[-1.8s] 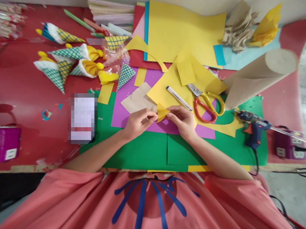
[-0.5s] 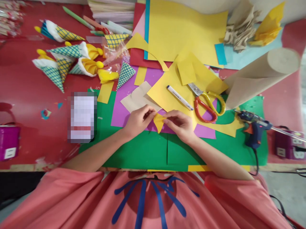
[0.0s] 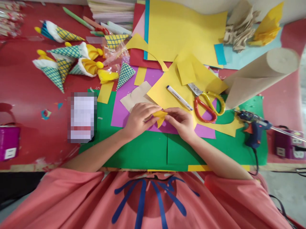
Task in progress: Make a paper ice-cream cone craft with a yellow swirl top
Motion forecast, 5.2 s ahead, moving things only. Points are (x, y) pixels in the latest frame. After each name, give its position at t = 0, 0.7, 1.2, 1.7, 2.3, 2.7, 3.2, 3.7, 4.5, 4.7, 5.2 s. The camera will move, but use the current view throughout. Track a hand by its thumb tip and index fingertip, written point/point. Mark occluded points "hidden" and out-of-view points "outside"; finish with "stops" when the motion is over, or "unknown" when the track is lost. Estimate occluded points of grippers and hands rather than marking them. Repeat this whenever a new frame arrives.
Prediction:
left hand: (159, 118)/(162, 109) (157, 120)/(164, 113) (159, 123)/(164, 113) (161, 126)/(164, 112) (162, 127)/(162, 111) (159, 123)/(163, 110) (162, 132)/(162, 111) (161, 129)/(165, 111) (156, 121)/(161, 114) (158, 121)/(161, 116) (158, 120)/(158, 114)
right hand: (165, 117)/(164, 112) (165, 117)/(164, 113) (166, 116)/(164, 112) (166, 114)/(164, 111) (164, 118)/(163, 110) (165, 118)/(161, 110) (163, 119)/(161, 111) (164, 119)/(165, 115) (166, 118)/(165, 118) (166, 118)/(165, 118) (165, 117)/(163, 113)

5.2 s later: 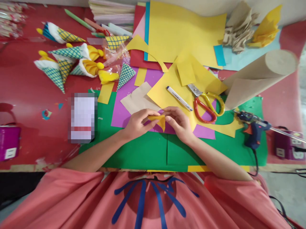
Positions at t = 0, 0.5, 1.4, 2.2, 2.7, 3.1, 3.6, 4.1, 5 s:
left hand: (158, 121)/(158, 115) (158, 121)/(159, 116) (159, 121)/(160, 112) (160, 124)/(164, 116) (157, 121)/(163, 115) (160, 123)/(164, 110) (161, 124)/(164, 114) (159, 122)/(162, 115) (157, 122)/(160, 115)
right hand: (165, 117)/(163, 113) (163, 122)/(163, 119) (163, 119)/(162, 116) (163, 120)/(165, 119) (166, 115)/(166, 116) (165, 118)/(165, 118) (163, 120)/(163, 119) (166, 114)/(164, 125) (164, 118)/(163, 124)

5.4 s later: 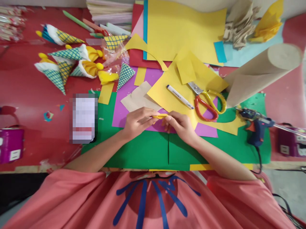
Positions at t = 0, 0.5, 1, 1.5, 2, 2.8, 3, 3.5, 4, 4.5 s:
left hand: (157, 121)/(160, 114) (157, 119)/(160, 114) (157, 119)/(158, 116) (158, 118)/(158, 112) (159, 117)/(158, 113) (161, 119)/(158, 115) (161, 120)/(158, 115) (160, 119)/(159, 110) (158, 116)/(157, 106) (159, 118)/(157, 105)
right hand: (166, 116)/(164, 124) (165, 115)/(164, 122) (165, 117)/(163, 125) (165, 115)/(166, 121) (165, 121)/(164, 122) (165, 120)/(163, 124) (166, 123)/(162, 122) (165, 120)/(163, 119) (165, 118)/(164, 111) (163, 118)/(163, 116)

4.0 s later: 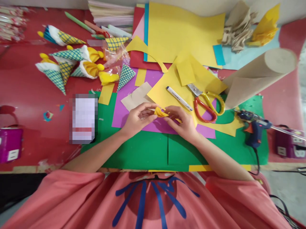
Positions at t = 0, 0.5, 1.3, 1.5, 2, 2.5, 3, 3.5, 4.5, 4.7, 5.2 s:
yellow crepe paper swirl: (161, 113) (160, 113) (160, 115) (161, 113) (158, 119) (162, 118) (161, 115) (161, 116) (161, 117) stops
left hand: (158, 117)/(157, 107) (158, 118)/(157, 106) (158, 120)/(157, 107) (158, 120)/(157, 110) (154, 119)/(154, 116) (157, 121)/(157, 120) (157, 119)/(156, 116) (156, 119)/(156, 117) (161, 126)/(157, 120) (159, 124)/(154, 118) (157, 121)/(153, 118)
right hand: (165, 119)/(163, 112) (163, 119)/(163, 117) (163, 118)/(162, 118) (165, 115)/(163, 116) (162, 119)/(160, 122) (163, 119)/(160, 121) (164, 116)/(160, 120) (159, 123)/(161, 118) (160, 121)/(162, 116) (161, 121)/(161, 116) (159, 124)/(160, 117)

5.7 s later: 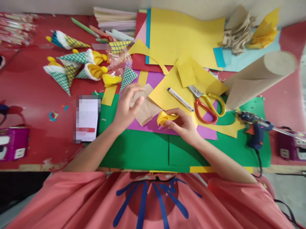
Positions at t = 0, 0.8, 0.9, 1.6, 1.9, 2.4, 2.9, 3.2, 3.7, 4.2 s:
yellow crepe paper swirl: (164, 118) (169, 110) (169, 109) stops
green crosshatched paper cone: (128, 78) (158, 103) (160, 110) (152, 121) (152, 121) (151, 125) (148, 127) (150, 124) (152, 126) (149, 118)
left hand: (143, 99)/(145, 92) (150, 110)/(153, 99) (153, 116)/(158, 107) (155, 124)/(152, 121) (156, 127)/(156, 119) (161, 137)/(158, 125) (155, 127)/(156, 120) (155, 127)/(156, 117) (154, 128)/(156, 117) (154, 122)/(157, 110)
right hand: (165, 122)/(165, 116) (171, 122)/(169, 107) (167, 127)/(161, 113) (155, 138)/(148, 127) (156, 137)/(150, 126) (155, 142)/(151, 133) (155, 140)/(149, 131) (156, 137)/(150, 130) (156, 139)/(150, 133) (156, 130)/(151, 122)

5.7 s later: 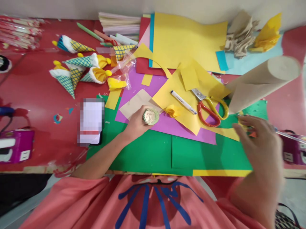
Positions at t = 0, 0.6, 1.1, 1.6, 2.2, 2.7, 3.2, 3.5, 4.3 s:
blue hot glue gun: hidden (272, 130) (239, 119) (188, 118) (187, 120) (188, 121) (187, 125) (191, 122) (186, 122)
left hand: (154, 122)/(151, 112) (151, 120)/(149, 110) (151, 121)/(149, 110) (155, 122)/(151, 114) (160, 125)/(155, 118) (161, 128)/(157, 119) (154, 129)/(154, 118) (155, 126)/(153, 115) (151, 123)/(151, 112)
right hand: (232, 126)/(235, 119) (253, 138)/(261, 135) (232, 125)/(233, 123) (178, 124)/(179, 126) (176, 127)/(177, 128) (176, 129)/(177, 131) (176, 135)/(180, 138) (179, 130)/(178, 129) (178, 129)/(178, 130)

